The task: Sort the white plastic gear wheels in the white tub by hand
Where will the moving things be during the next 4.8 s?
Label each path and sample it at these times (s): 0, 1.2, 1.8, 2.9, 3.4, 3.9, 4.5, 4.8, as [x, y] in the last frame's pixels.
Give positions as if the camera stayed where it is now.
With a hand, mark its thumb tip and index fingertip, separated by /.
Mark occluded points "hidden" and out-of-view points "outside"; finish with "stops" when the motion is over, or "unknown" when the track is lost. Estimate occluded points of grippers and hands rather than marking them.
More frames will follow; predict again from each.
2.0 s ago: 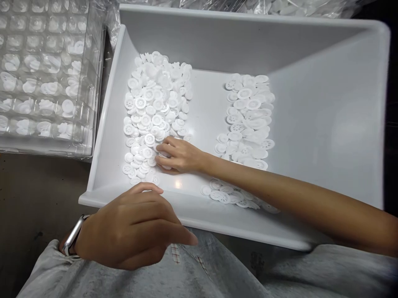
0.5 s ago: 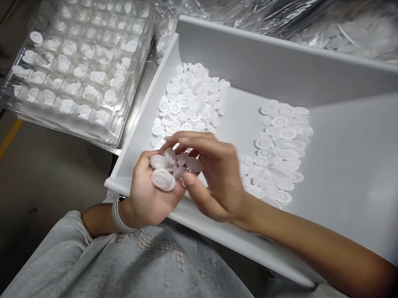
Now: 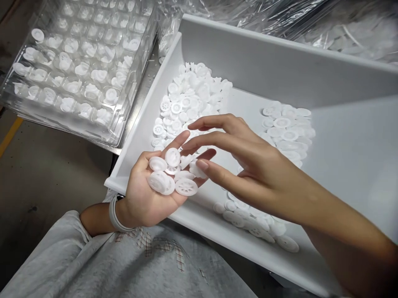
handful of white plastic gears: [175, 172] [181, 168] [179, 167] [174, 161] [172, 160] [180, 163] [183, 166] [186, 167]
white spoked gear wheel: hidden [203, 173] [202, 172] [196, 165] [228, 176] [258, 187] [218, 172] [214, 169]
left hand: [164, 144]/[195, 139] [170, 147]/[195, 130] [166, 146]/[192, 129] [160, 143]/[176, 125] [157, 144]/[167, 128] [168, 146]/[184, 129] [171, 147]/[193, 131] [179, 148]/[197, 130]
right hand: [198, 163]/[183, 152] [224, 161]/[208, 152] [219, 148]/[215, 147] [206, 168]/[193, 166] unknown

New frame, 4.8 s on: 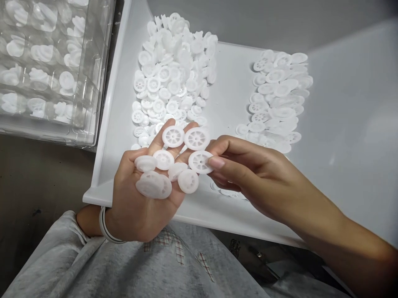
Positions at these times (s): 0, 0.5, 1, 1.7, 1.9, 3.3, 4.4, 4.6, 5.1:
handful of white plastic gears: [169, 162] [172, 164] [172, 168] [172, 174] [172, 176] [167, 166] [173, 170] [174, 170] [170, 167]
white spoked gear wheel: [201, 162] [202, 164] [204, 170] [207, 182] [206, 185] [200, 169] [200, 179] [201, 180] [197, 175]
left hand: [157, 142]/[178, 113] [158, 145]/[182, 117] [150, 145]/[180, 122] [155, 151]/[185, 125] [154, 153]/[187, 123] [145, 143]/[175, 115] [155, 154]/[188, 116] [155, 155]/[191, 117] [151, 152]/[183, 116]
right hand: [200, 158]/[211, 173] [202, 158]/[212, 174] [196, 199]/[218, 184] [206, 204]/[196, 191] [197, 209]/[183, 193] [192, 204]/[168, 192] [185, 199]/[166, 191] [186, 191]/[176, 193] [186, 185]/[179, 182]

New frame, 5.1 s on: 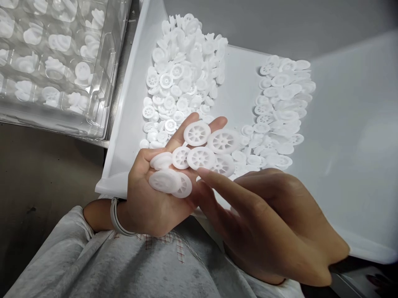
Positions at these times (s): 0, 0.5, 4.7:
left hand: [173, 141]/[206, 107] [172, 143]/[198, 109] [167, 145]/[200, 116]
right hand: [206, 177]/[202, 172] [220, 189]/[208, 193] unknown

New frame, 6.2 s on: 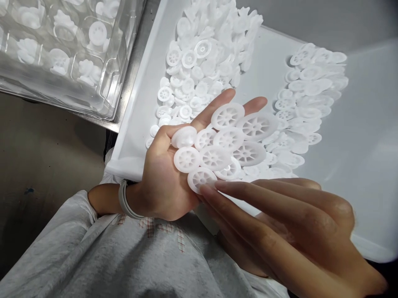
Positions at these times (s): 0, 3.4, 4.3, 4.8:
handful of white plastic gears: [219, 147] [219, 149] [209, 139] [211, 141]
white spoked gear wheel: [248, 152] [245, 152] [226, 142] [231, 143]
white spoked gear wheel: hidden [188, 187] [218, 204] [244, 218]
left hand: [197, 120]/[250, 83] [202, 115]/[246, 79] [193, 121]/[230, 74] [183, 119]/[229, 88]

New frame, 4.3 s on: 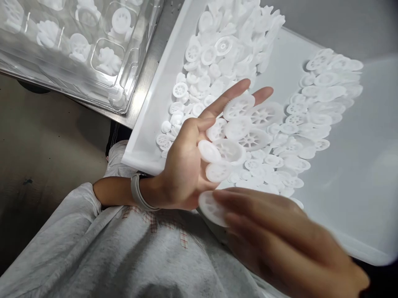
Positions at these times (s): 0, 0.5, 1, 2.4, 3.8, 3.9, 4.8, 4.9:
handful of white plastic gears: [234, 135] [236, 137] [234, 136] [239, 142] [232, 137] [244, 137] [287, 145] [299, 147]
small bunch of white plastic gears: hidden hidden hidden hidden [336, 158] [353, 162] outside outside
white spoked gear wheel: [254, 139] [259, 140] [255, 141] [267, 146] hidden hidden hidden hidden
white spoked gear wheel: [244, 199] [276, 213] [220, 189] [221, 191] hidden hidden hidden hidden
left hand: [218, 116]/[268, 67] [206, 114]/[266, 83] [209, 114]/[271, 78] [221, 113]/[278, 86] [235, 99]/[266, 106] [250, 91]/[291, 102] [308, 112]/[285, 122] [320, 114]/[300, 122]

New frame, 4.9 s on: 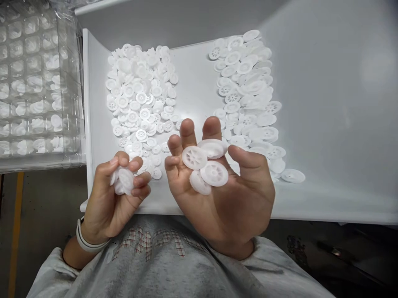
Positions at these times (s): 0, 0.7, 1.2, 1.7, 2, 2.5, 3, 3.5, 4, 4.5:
handful of white plastic gears: [123, 180] [136, 187] [148, 193] [142, 186] [154, 188] [159, 188] [158, 189] [158, 200] [161, 206] [160, 201]
small bunch of white plastic gears: [205, 165] [200, 170] [198, 172] [189, 173] [188, 170] [188, 173] [186, 175] [187, 175] [191, 176] [191, 179]
left hand: [127, 157]/[121, 164] [148, 171]/[150, 173] [166, 202]/[184, 190] [166, 192]/[180, 178] [174, 193]/[185, 179] [180, 191]/[189, 177] [182, 200]/[191, 191] [177, 202]/[190, 193] [176, 201]/[188, 202] [178, 198]/[181, 200]
right hand: [224, 138]/[215, 121] [223, 154]/[210, 128] [233, 148]/[210, 120] [216, 156]/[197, 126] [212, 153]/[193, 127] [217, 153]/[195, 133] [217, 155]/[200, 135] [215, 154]/[199, 139] [211, 155]/[199, 139] [215, 153]/[197, 143]

